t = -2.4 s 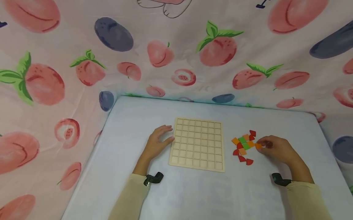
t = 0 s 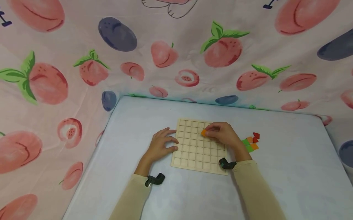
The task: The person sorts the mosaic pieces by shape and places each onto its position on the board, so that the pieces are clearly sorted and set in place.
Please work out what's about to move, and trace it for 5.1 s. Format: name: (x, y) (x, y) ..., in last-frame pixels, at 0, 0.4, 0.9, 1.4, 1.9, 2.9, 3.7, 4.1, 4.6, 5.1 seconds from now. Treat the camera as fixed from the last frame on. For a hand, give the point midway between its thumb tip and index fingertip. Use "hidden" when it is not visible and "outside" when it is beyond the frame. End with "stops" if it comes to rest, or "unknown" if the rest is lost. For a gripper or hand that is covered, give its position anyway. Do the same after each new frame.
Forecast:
orange square tile: (204, 133) (194, 132) (184, 131) (182, 132) stops
right hand: (205, 132) (195, 130) (185, 129) (184, 130) (183, 131) (183, 132) (184, 133) (193, 131) (221, 131) (238, 138)

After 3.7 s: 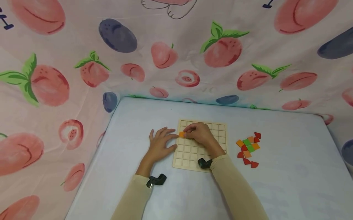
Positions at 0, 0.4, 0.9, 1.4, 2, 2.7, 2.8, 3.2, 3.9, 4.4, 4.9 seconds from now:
orange square tile: (240, 144) (240, 144) (240, 144) (240, 144) (240, 143) (240, 143) (240, 142) (240, 140) (228, 137) (213, 135) (202, 134)
right hand: (185, 133) (194, 131) (222, 131) (239, 138) (239, 143) (239, 142) (240, 142) (239, 140) (229, 136) (214, 134) (203, 133)

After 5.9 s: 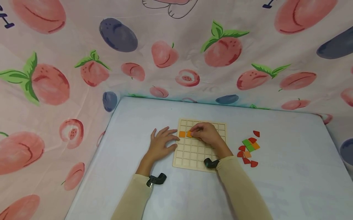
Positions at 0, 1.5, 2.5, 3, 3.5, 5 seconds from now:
right hand: (191, 132) (190, 133) (190, 134) (192, 134) (216, 131) (244, 141)

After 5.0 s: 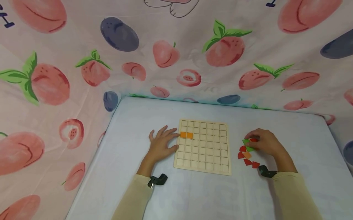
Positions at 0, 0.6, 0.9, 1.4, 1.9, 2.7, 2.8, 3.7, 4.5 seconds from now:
green square tile: (247, 142) (247, 141) (247, 141) (244, 139) (231, 136) (214, 136) (211, 136) (197, 135) (196, 136)
right hand: (246, 142) (245, 141) (246, 141) (244, 137) (232, 134) (215, 134) (213, 134) (198, 133) (198, 134)

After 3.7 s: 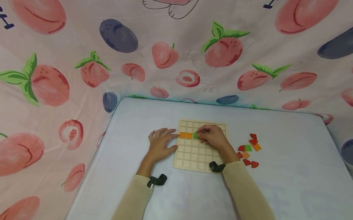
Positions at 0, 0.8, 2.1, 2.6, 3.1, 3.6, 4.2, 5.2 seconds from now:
green square tile: (248, 148) (248, 148) (248, 148) (248, 148) (248, 148) (248, 148) (246, 146) (221, 136)
right hand: (198, 134) (197, 134) (197, 135) (200, 135) (226, 135) (247, 144) (246, 146) (223, 134)

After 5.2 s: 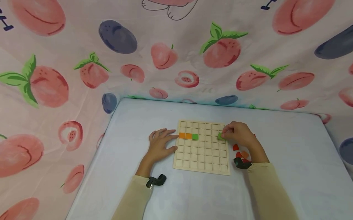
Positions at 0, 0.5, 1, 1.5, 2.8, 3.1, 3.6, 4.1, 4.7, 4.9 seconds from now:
green square tile: (221, 136) (206, 136) (201, 137) stops
right hand: (222, 134) (208, 134) (203, 135) (203, 136) (204, 137) (204, 138) (206, 138) (227, 135) (255, 143) (254, 143)

